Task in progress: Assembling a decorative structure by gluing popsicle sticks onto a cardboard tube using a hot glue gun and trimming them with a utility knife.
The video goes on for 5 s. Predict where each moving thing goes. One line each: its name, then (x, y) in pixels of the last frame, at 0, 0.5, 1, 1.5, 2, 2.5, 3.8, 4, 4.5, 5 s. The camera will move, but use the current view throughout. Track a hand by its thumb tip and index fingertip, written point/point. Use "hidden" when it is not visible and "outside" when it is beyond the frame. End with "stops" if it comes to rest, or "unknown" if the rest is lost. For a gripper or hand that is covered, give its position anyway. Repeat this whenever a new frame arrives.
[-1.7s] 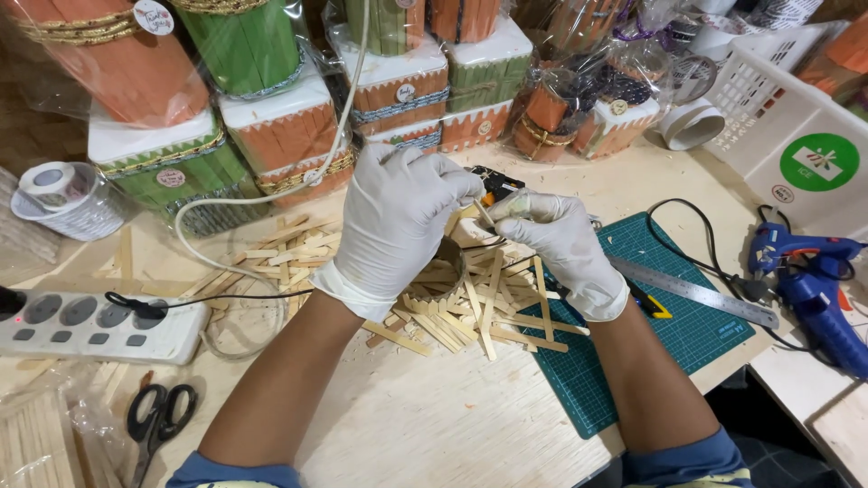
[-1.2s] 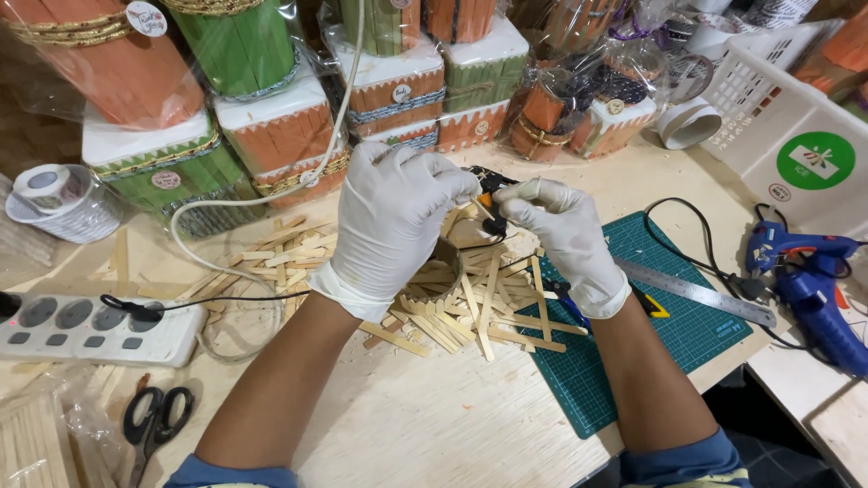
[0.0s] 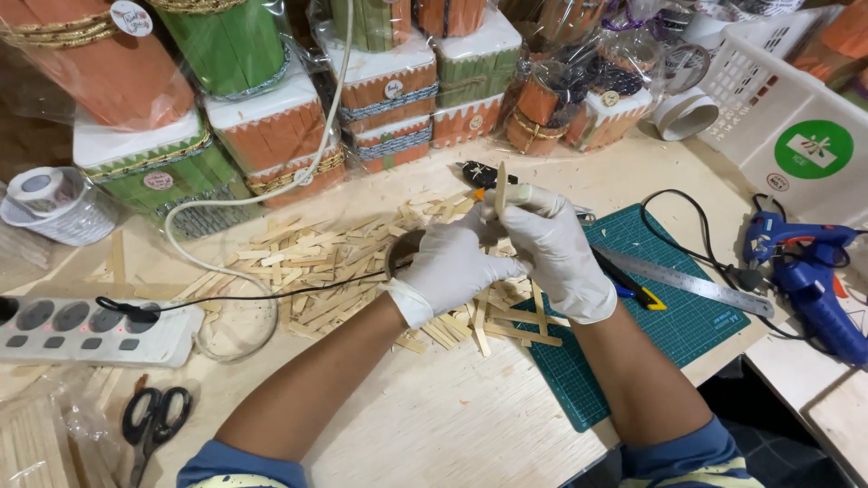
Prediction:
cardboard tube with glued sticks: (407, 255) (407, 255) (407, 255) (425, 274) (426, 293) (411, 292) (413, 296) (406, 302) stops
short pointed popsicle stick: (500, 190) (550, 143) (557, 132) (507, 162) (487, 222) (431, 282) (424, 301) stops
left hand: (538, 266)/(509, 226) (407, 188)/(419, 220) (201, 179)/(208, 165) (440, 328)/(428, 277) (462, 326)/(442, 306) (439, 316)/(425, 298) (398, 305)/(412, 303) (392, 297)/(412, 280) (410, 304)/(431, 291) (408, 307)/(433, 285)
right hand: (494, 207)/(491, 199) (544, 163)/(540, 154) (551, 157)/(552, 145) (503, 182)/(512, 167) (486, 250)/(492, 224) (452, 294)/(454, 284) (454, 296)/(447, 296) (451, 301)/(441, 300) (449, 310)/(437, 304) (445, 307)/(437, 301)

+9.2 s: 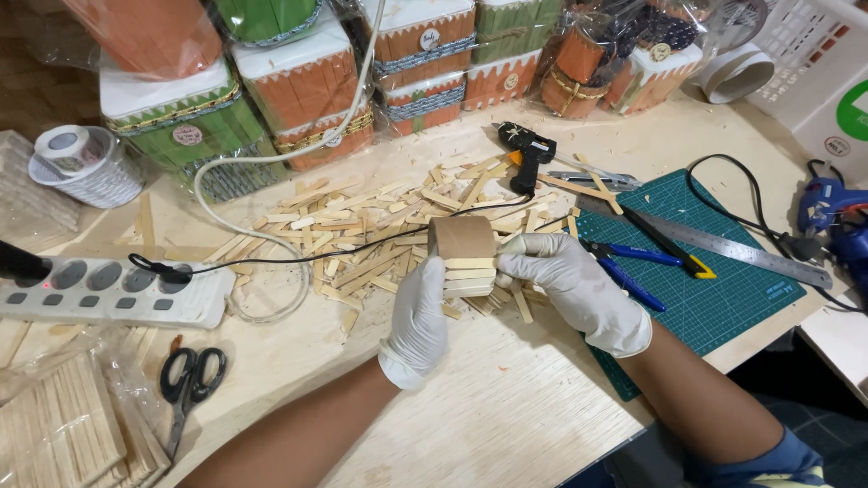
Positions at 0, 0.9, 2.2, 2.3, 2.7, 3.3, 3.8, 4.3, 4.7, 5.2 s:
left hand: (461, 254)/(474, 247) (454, 253)/(468, 252) (480, 283)/(473, 254) (478, 284)/(470, 258) (473, 284)/(468, 266) (479, 285)/(472, 267) (482, 288)/(477, 268) (481, 286)/(474, 269) (478, 283)/(473, 261) (466, 272)/(470, 247)

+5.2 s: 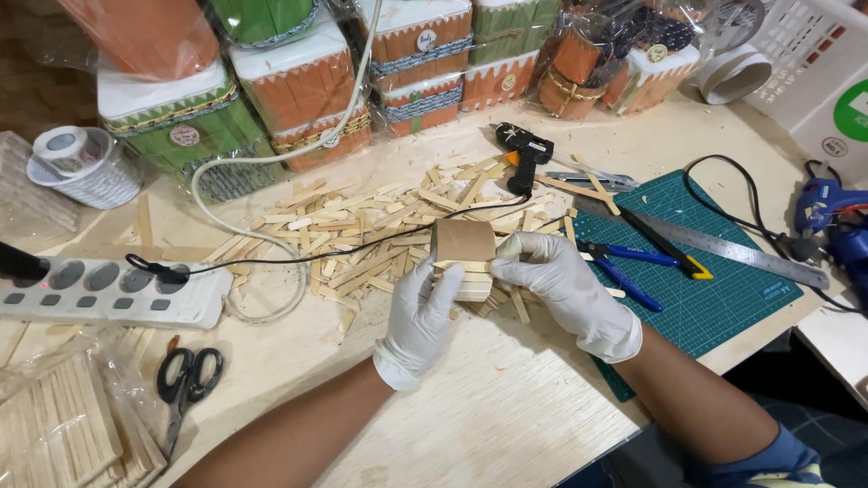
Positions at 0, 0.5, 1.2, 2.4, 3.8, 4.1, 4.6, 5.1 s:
cardboard tube with glued sticks: (462, 258) (462, 258) (469, 252) (509, 269) (417, 314) (457, 357) stops
long popsicle stick: hidden hidden hidden hidden hidden (524, 203) (510, 220) (434, 222)
left hand: (461, 271)/(466, 247) (459, 273)/(467, 252) (437, 247)/(453, 225) (498, 319)/(505, 303) (415, 363)/(417, 344) (467, 429)/(477, 384) (483, 247)/(479, 227) (435, 202)/(450, 201)
right hand: (484, 268)/(492, 274) (484, 269)/(493, 277) (491, 257)/(495, 264) (521, 216)/(519, 222) (499, 234)/(505, 225) (549, 228)/(530, 210) (537, 235)/(537, 218) (581, 197)/(575, 199)

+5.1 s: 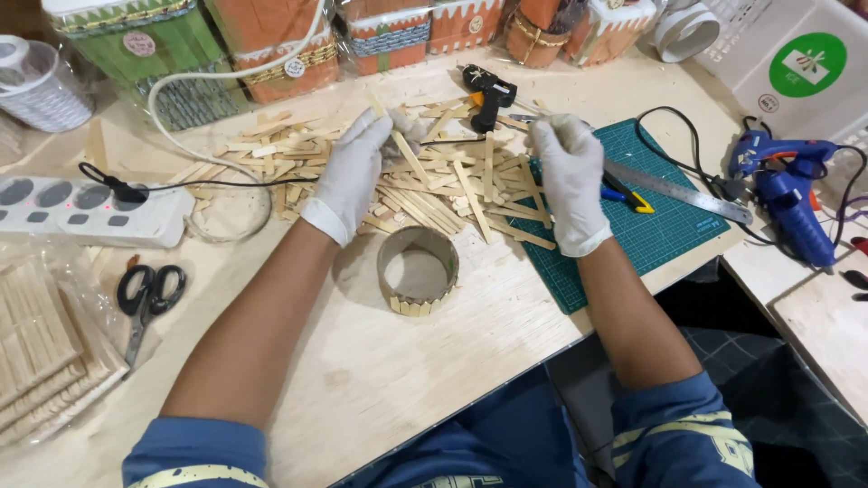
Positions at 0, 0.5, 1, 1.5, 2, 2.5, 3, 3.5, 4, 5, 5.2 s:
long popsicle stick: (400, 141) (402, 149) (393, 147) (394, 160) (399, 158) (411, 142) (399, 136) (402, 133) (408, 135) stops
black and yellow utility knife: (614, 186) (614, 186) (610, 173) (627, 156) (464, 141) (482, 99) (467, 112) (463, 111) (463, 112) (463, 118) (462, 120)
left hand: (401, 120)/(416, 121) (404, 137)/(418, 140) (391, 129)/(404, 131) (396, 137)/(409, 140) (403, 136)/(417, 141) (415, 140)/(428, 142) (397, 133)/(417, 137) (399, 135)/(420, 136) (406, 137)/(427, 139) stops
right hand: (538, 121)/(534, 124) (616, 174)/(624, 167) (628, 196)/(643, 185) (652, 182)/(642, 178) (491, 176)/(494, 162) (476, 139)/(464, 101) (468, 145)/(451, 120) (473, 133)/(451, 135) (471, 135)/(456, 144) (471, 139)/(460, 155) (473, 145)/(464, 157)

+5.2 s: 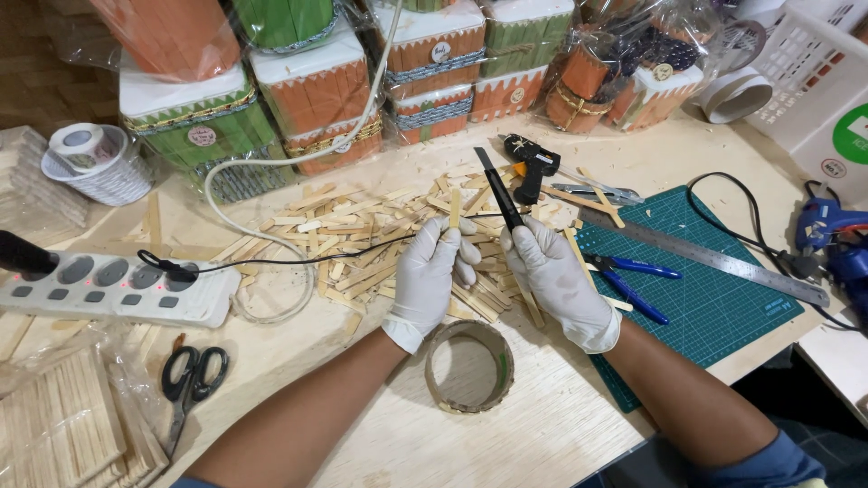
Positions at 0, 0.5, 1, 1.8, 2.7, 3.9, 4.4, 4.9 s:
long popsicle stick: (454, 224) (456, 224) (454, 224) (460, 228) (472, 254) (465, 223) (473, 237) (474, 254)
black and yellow utility knife: (506, 205) (502, 207) (503, 205) (509, 228) (504, 240) (536, 208) (509, 237) (510, 237)
left hand: (456, 227)/(472, 233) (457, 227)/(473, 235) (453, 227)/(470, 239) (461, 229)/(477, 228) (475, 243)/(487, 255) (458, 214)/(474, 250) (472, 229)/(483, 238) (482, 241)/(487, 253)
right hand: (517, 229)/(508, 241) (511, 230)/(499, 246) (515, 229)/(500, 239) (508, 237)/(496, 226) (507, 245)/(516, 248) (540, 215)/(544, 222) (511, 240)/(518, 243) (509, 241)/(522, 241)

